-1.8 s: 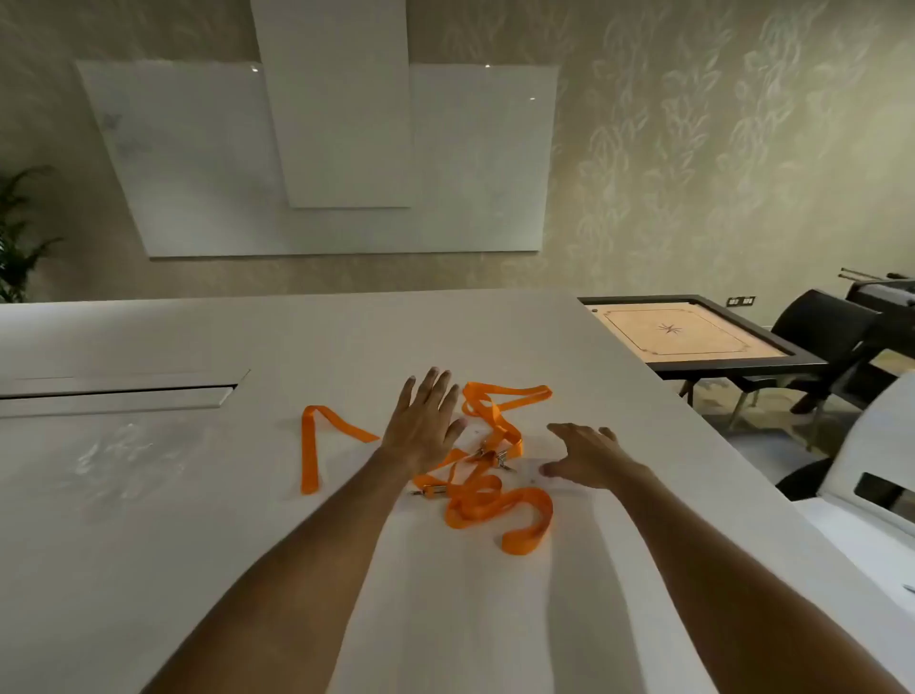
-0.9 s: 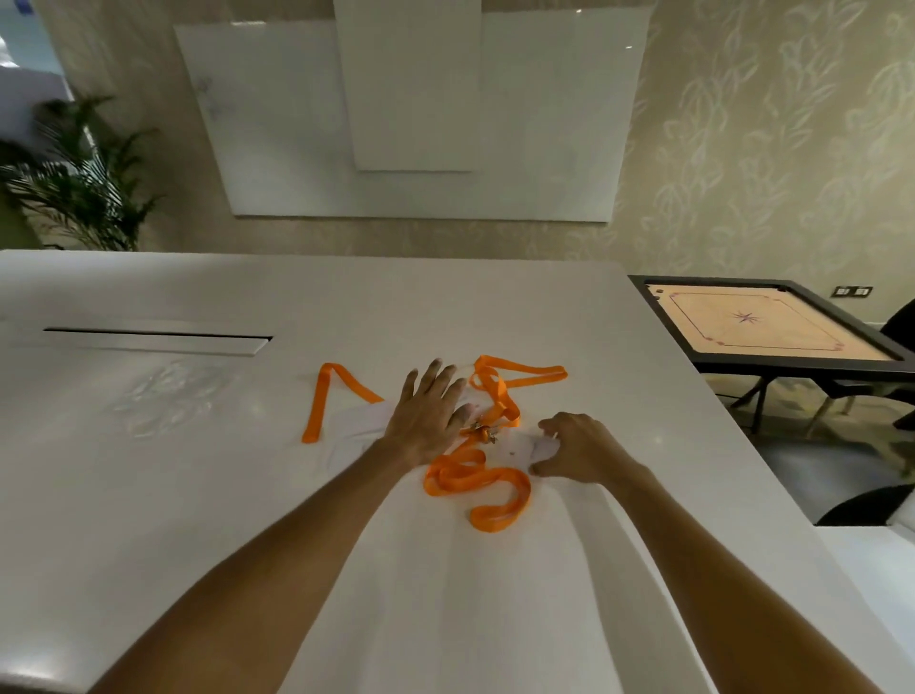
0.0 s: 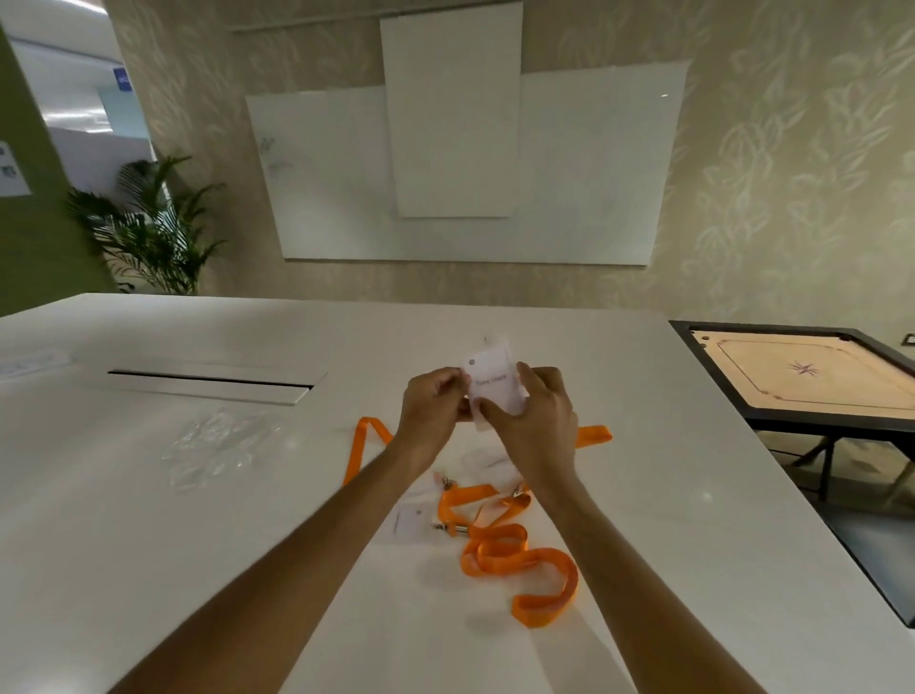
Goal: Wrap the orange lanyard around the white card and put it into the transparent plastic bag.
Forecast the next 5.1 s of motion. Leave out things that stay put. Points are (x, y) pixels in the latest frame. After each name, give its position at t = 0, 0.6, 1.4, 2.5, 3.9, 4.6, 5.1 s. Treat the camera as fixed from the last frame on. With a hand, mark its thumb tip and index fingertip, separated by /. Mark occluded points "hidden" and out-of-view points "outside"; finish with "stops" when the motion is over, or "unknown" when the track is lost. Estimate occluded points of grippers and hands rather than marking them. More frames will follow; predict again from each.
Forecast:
white card with orange lanyard: (493, 384) (480, 311) (474, 269) (475, 320) (506, 361) (518, 355) (519, 347)
left hand: (462, 381)/(479, 387) (456, 304)/(468, 297) (454, 270)/(462, 259) (460, 316)/(463, 313) (489, 352)/(492, 351) (494, 350)/(504, 342) (494, 340)/(503, 330)
right hand: (479, 399)/(515, 370) (507, 337)/(506, 306) (486, 330)/(465, 334) (465, 394)/(448, 398) (540, 245)/(521, 245) (535, 331)/(523, 337) (524, 358)/(514, 346)

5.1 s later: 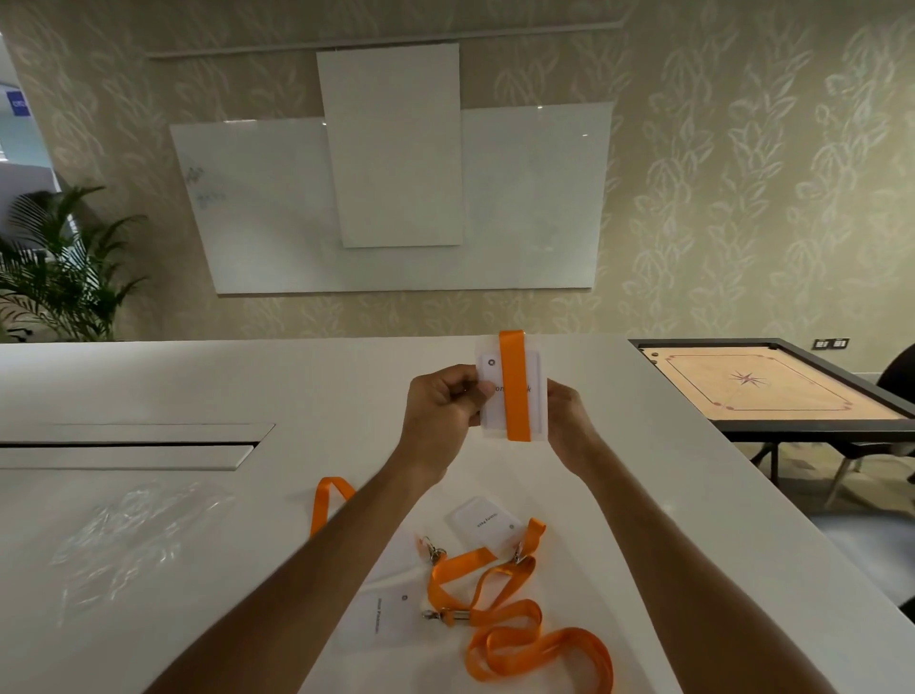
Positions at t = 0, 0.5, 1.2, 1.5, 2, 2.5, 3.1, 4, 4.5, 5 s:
white card with orange lanyard: (513, 388) (500, 344) (446, 341) (453, 369) (487, 410) (499, 432) (473, 450) (431, 486) (385, 487) (371, 491)
left hand: (489, 383)/(501, 371) (477, 343)/(490, 330) (429, 339)/(432, 332) (433, 364)/(436, 359) (466, 402)/(467, 412) (475, 427)/(478, 429) (453, 441)/(454, 443) (249, 516)/(216, 497) (214, 526)/(183, 507) (248, 535)/(220, 529)
right hand: (517, 397)/(503, 385) (493, 425)/(478, 433) (476, 480)/(473, 507) (478, 488)/(463, 512) (509, 395)/(502, 427) (520, 404)/(505, 381) (489, 427)/(481, 418) (441, 460)/(436, 454) (399, 463)/(394, 456) (382, 465)/(375, 458)

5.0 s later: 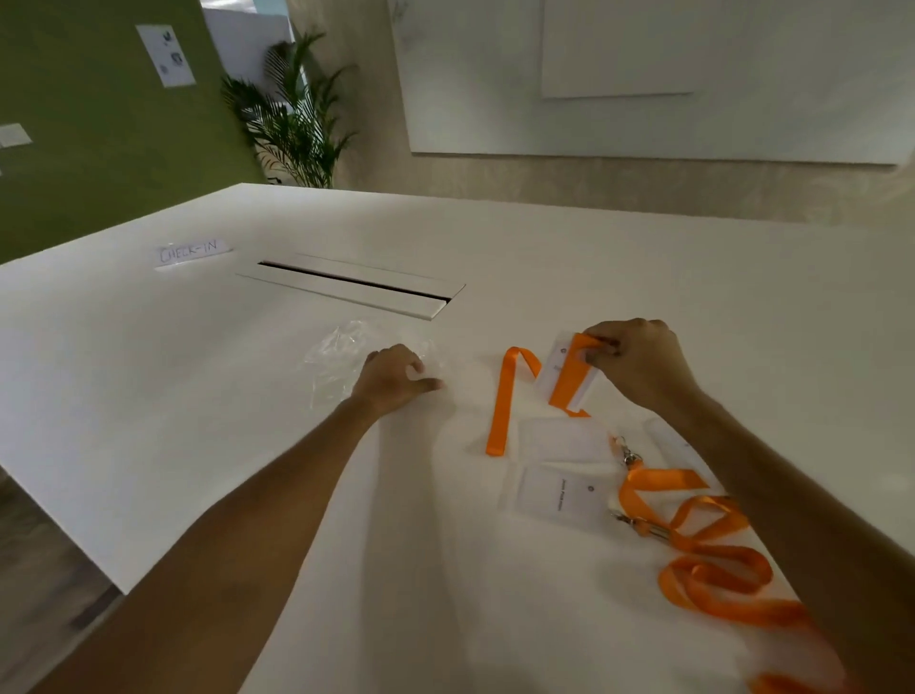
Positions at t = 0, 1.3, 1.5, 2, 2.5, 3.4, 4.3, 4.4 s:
white card with orange lanyard: (570, 373) (599, 364) (606, 352) (636, 312) (643, 318) (629, 339) (617, 383) (616, 382)
transparent plastic bag: (383, 369) (446, 353) (475, 343) (553, 356) (597, 354) (639, 352) (627, 399) (626, 398)
left hand: (443, 382)/(420, 369) (477, 382)/(445, 323) (503, 370)/(472, 309) (567, 389)/(546, 308) (616, 383)/(582, 300) (661, 362)/(615, 291) (591, 333)/(596, 325) (588, 336)/(596, 331)
right hand: (589, 349)/(581, 340) (620, 342)/(616, 331) (636, 329)/(628, 329) (677, 292)/(677, 311) (689, 300)/(686, 328) (658, 324)/(649, 323) (658, 340)/(638, 328) (654, 340)/(636, 330)

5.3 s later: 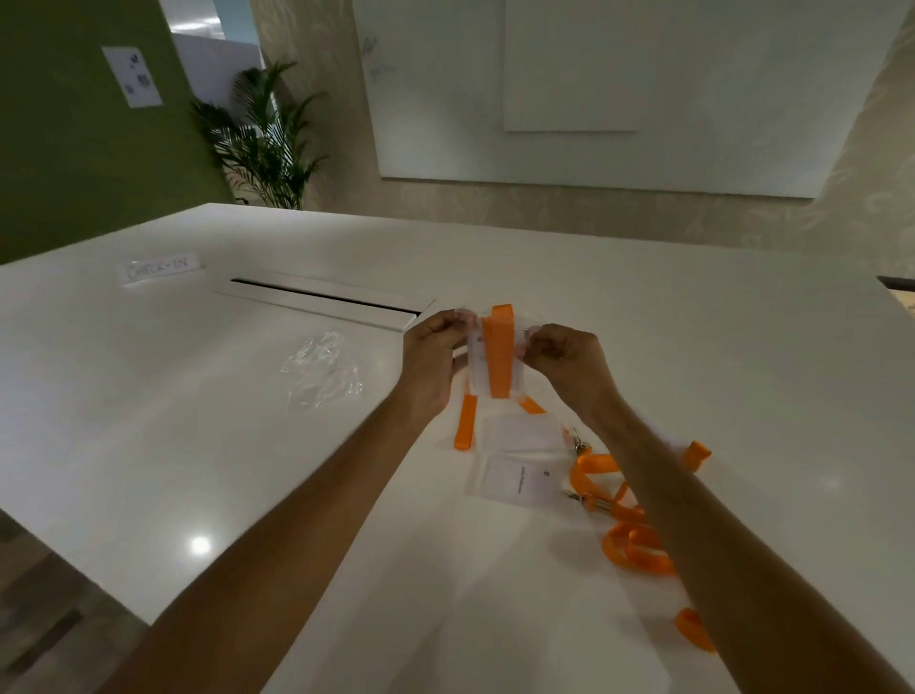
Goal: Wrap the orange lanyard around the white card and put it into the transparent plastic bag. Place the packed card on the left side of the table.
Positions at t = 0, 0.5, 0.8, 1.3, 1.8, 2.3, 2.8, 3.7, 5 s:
white card with orange lanyard: (497, 352) (412, 354) (332, 343) (216, 339) (85, 338) (58, 308) (73, 303) (78, 297) (60, 295)
transparent plastic bag: (497, 361) (412, 359) (332, 348) (217, 353) (81, 347) (55, 310) (69, 303) (73, 299) (55, 305)
left hand: (470, 327)/(476, 318) (398, 322)/(405, 315) (333, 313)/(338, 306) (210, 323)/(218, 315) (106, 376)/(105, 362) (61, 342)/(63, 331) (80, 336)/(81, 328) (73, 324)/(74, 320) (106, 270)/(115, 272)
right hand: (519, 355)/(518, 341) (435, 326)/(434, 320) (367, 328)/(375, 322) (273, 339)/(269, 336) (143, 334)/(136, 331) (100, 308)/(97, 311) (111, 302)/(106, 307) (114, 300)/(115, 301) (174, 274)/(181, 277)

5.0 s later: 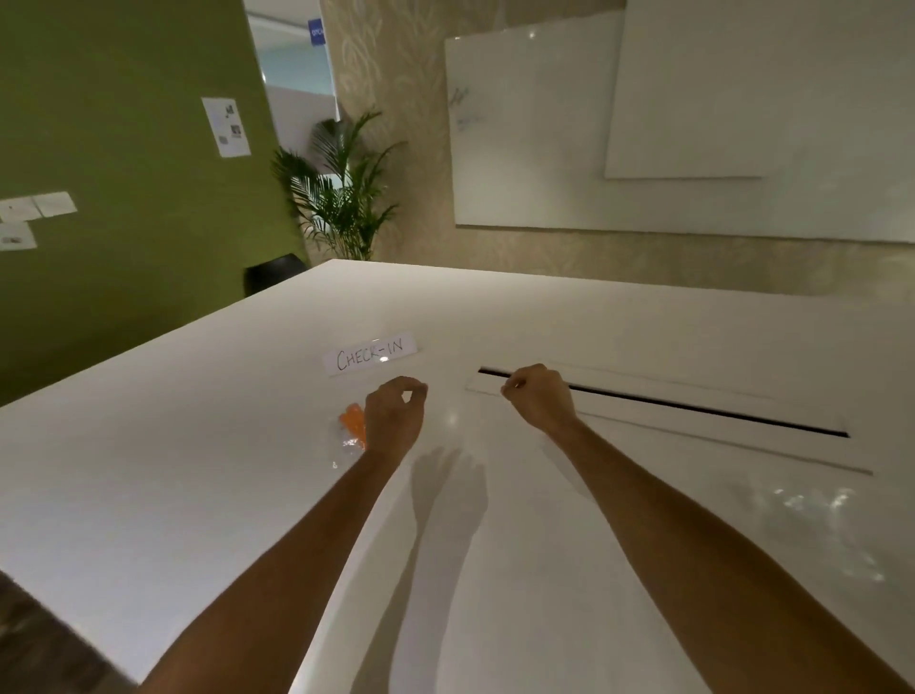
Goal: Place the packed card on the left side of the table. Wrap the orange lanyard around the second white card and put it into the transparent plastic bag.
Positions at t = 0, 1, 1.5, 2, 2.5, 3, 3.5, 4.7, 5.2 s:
left hand: (418, 386)/(422, 386) outside outside outside outside outside outside outside outside
right hand: (505, 387)/(505, 389) outside outside outside outside outside outside outside outside

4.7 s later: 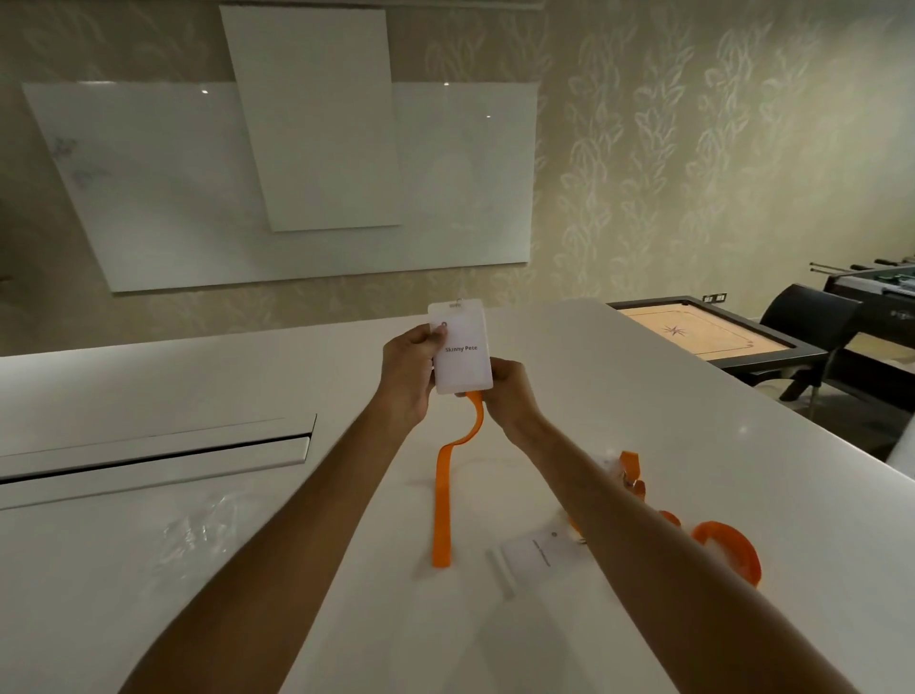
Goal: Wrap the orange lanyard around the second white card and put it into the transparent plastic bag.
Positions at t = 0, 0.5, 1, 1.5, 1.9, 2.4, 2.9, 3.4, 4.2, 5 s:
second white card with orange lanyard: (460, 348) (458, 333) (449, 329) (433, 331) (434, 335) (439, 359) (459, 385) (473, 401) (497, 401) (464, 361)
left hand: (444, 328)/(447, 325) (445, 314)/(445, 316) (434, 312)/(436, 315) (420, 315)/(424, 316) (419, 322)/(424, 321) (433, 353)/(441, 362) (442, 359)/(452, 367) (457, 374)/(464, 373) (477, 373)/(484, 370) (442, 336)/(448, 340)
right hand: (470, 390)/(456, 385) (475, 388)/(463, 404) (467, 393)/(453, 420) (447, 416)/(438, 448) (437, 423)/(427, 463) (444, 360)/(418, 382) (489, 272)/(462, 277) (518, 274)/(497, 279) (518, 331)/(496, 332) (477, 447)/(463, 450)

